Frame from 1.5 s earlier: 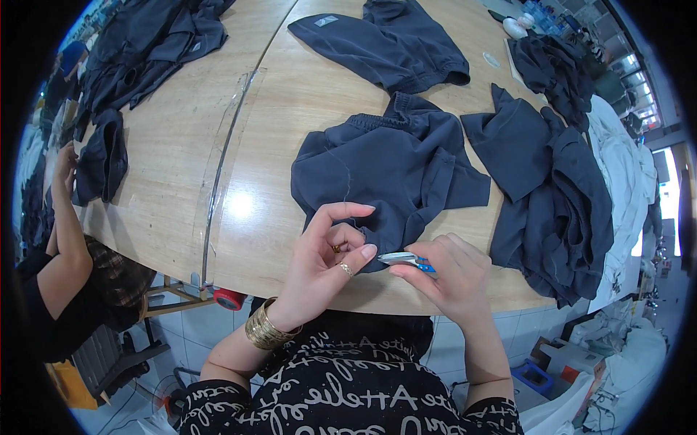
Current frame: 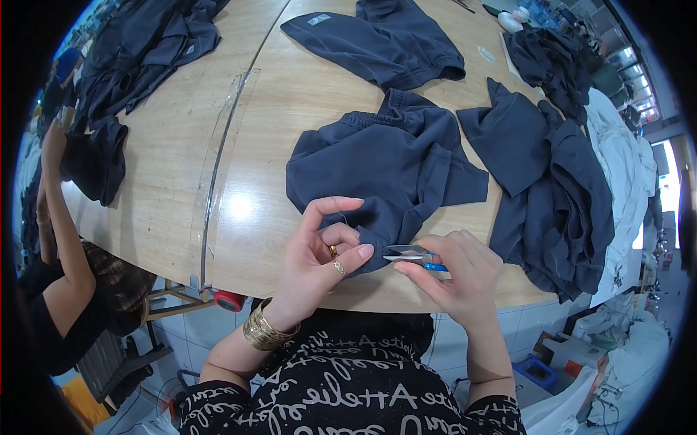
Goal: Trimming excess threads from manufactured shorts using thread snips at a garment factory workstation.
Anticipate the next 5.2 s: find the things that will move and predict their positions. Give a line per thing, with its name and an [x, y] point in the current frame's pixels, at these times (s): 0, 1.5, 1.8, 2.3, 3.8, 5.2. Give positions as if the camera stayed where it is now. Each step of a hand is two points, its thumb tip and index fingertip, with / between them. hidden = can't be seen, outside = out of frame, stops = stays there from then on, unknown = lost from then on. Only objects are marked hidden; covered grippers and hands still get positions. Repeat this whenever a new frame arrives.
blue-handled thread snips: [420, 260] [430, 253] [439, 266] [454, 256] [424, 260] [415, 266]
right hand: [402, 264]/[427, 248] [402, 265]/[425, 239] [394, 271]/[405, 235] [420, 244]/[430, 235] [405, 263]/[422, 247] [403, 276]/[415, 253]

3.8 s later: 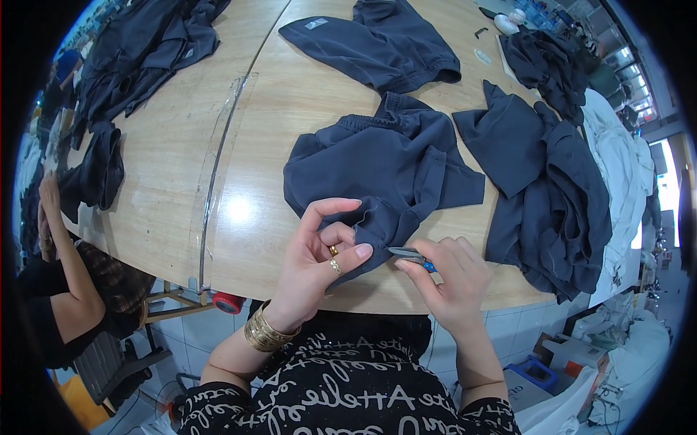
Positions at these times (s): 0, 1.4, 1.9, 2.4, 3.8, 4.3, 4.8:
blue-handled thread snips: [420, 260] [412, 266] [408, 267] [445, 258] [458, 248] [460, 263] [465, 243]
dark gray shorts: [378, 178] [379, 180] [380, 180] [378, 179] [400, 190] [397, 194] [371, 205]
left hand: [368, 252]/[353, 202] [370, 254]/[359, 199] [371, 254]/[359, 197] [375, 251]/[369, 204] [395, 224]/[396, 229] [397, 236]/[413, 214] [406, 237]/[418, 214]
right hand: [401, 263]/[418, 247] [399, 276]/[411, 253] [398, 276]/[410, 253] [407, 249]/[418, 238] [427, 252]/[432, 242] [424, 245]/[440, 229] [429, 240]/[438, 241]

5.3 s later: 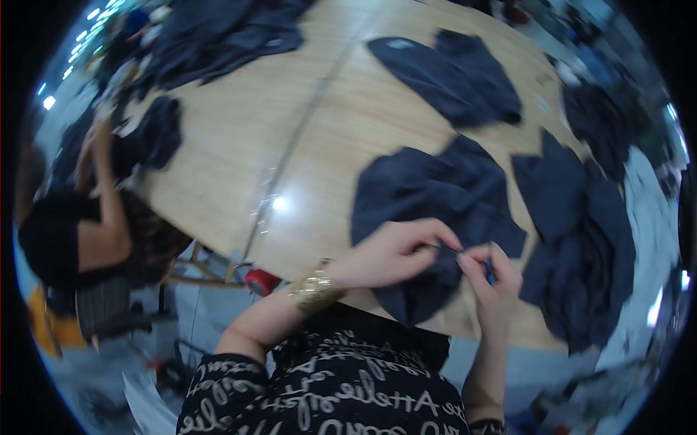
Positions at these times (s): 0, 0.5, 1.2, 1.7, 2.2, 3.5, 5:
blue-handled thread snips: [490, 271] [496, 282] [493, 282] [478, 288] [486, 287] [481, 290] [497, 302]
dark gray shorts: [433, 212] [458, 223] [450, 221] [453, 219] stops
left hand: [435, 254]/[455, 247] [439, 268]/[460, 256] [458, 263]/[454, 264] [460, 259]/[457, 263] [462, 259]/[459, 263] [465, 262]/[465, 263] [451, 249]/[444, 252]
right hand: [466, 260]/[471, 262] [471, 265]/[475, 272] [469, 286]/[492, 265] [458, 296]/[481, 278] [466, 291]/[484, 276] [464, 293]/[478, 283] [469, 292]/[479, 287]

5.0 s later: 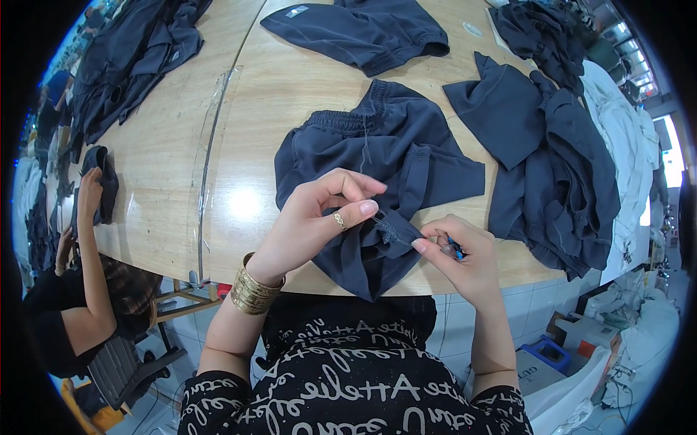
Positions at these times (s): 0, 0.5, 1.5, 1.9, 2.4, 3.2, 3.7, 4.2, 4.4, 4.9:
blue-handled thread snips: [453, 248] [443, 235] [424, 236] [500, 230] [476, 227] [442, 213] [469, 208] [470, 201] [469, 199] [437, 222]
dark gray shorts: [372, 166] [375, 168] [373, 171] [375, 184] [380, 178] [389, 164] [390, 169] [389, 170] [388, 171] [380, 173]
left hand: [371, 206]/[365, 212] [378, 209]/[373, 214] [392, 221]/[382, 224] [326, 279]/[315, 273] [385, 290]/[416, 243] [389, 219]/[375, 218] [387, 213]/[380, 226] [382, 231]/[390, 218] [389, 243]/[392, 213] [387, 233]/[384, 222]
right hand: [416, 246]/[425, 237] [425, 250]/[438, 223] [410, 247]/[435, 235] [459, 244]/[473, 220] [444, 239]/[446, 232] [402, 223]/[410, 217] [426, 215]/[430, 204] [435, 202]/[438, 195] [438, 198]/[439, 194] [409, 225]/[413, 211]

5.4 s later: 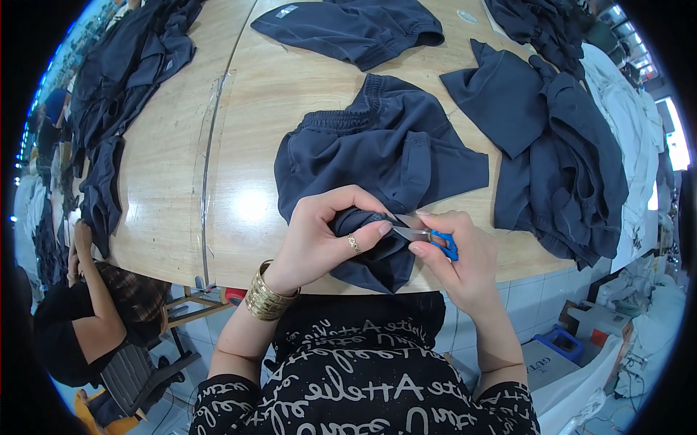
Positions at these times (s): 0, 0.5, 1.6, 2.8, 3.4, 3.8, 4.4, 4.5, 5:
blue-handled thread snips: [429, 236] [421, 236] [420, 237] [429, 235] [446, 235] [443, 243] [421, 249] [420, 248] [429, 247]
left hand: [384, 231]/[381, 217] [379, 234]/[378, 221] [381, 240]/[380, 224] [380, 236]/[382, 216] [369, 227]/[376, 223] [369, 216]/[370, 229] [373, 218]/[374, 231] stops
right hand: [407, 247]/[424, 215] [399, 245]/[415, 220] [397, 244]/[413, 224] [403, 242]/[418, 221] [404, 239]/[415, 223] [412, 254]/[432, 225] [398, 258]/[420, 237] [397, 258]/[419, 237] [403, 254]/[422, 237]

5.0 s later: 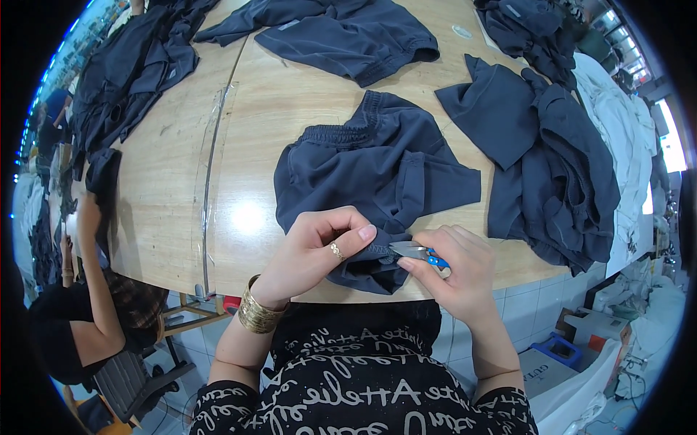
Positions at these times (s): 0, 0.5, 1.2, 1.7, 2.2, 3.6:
blue-handled thread snips: [426, 254] [425, 253] [489, 236] [492, 227] [451, 179] [452, 212]
dark gray shorts: [369, 182] [369, 182] [396, 195] [396, 195] [396, 195] [399, 188]
dark gray shorts: [103, 179] [103, 179] [103, 179] [304, 153] [243, 125] [243, 125]
left hand: [371, 230]/[370, 243] [372, 233]/[369, 246] outside [268, 140]/[271, 128] [331, 162]/[343, 143] [399, 196]/[394, 185]
right hand: [400, 262]/[419, 245] [401, 257]/[419, 240] [465, 222]/[466, 217] [477, 210]/[480, 210] [432, 176]/[440, 159] [428, 206]/[427, 208]

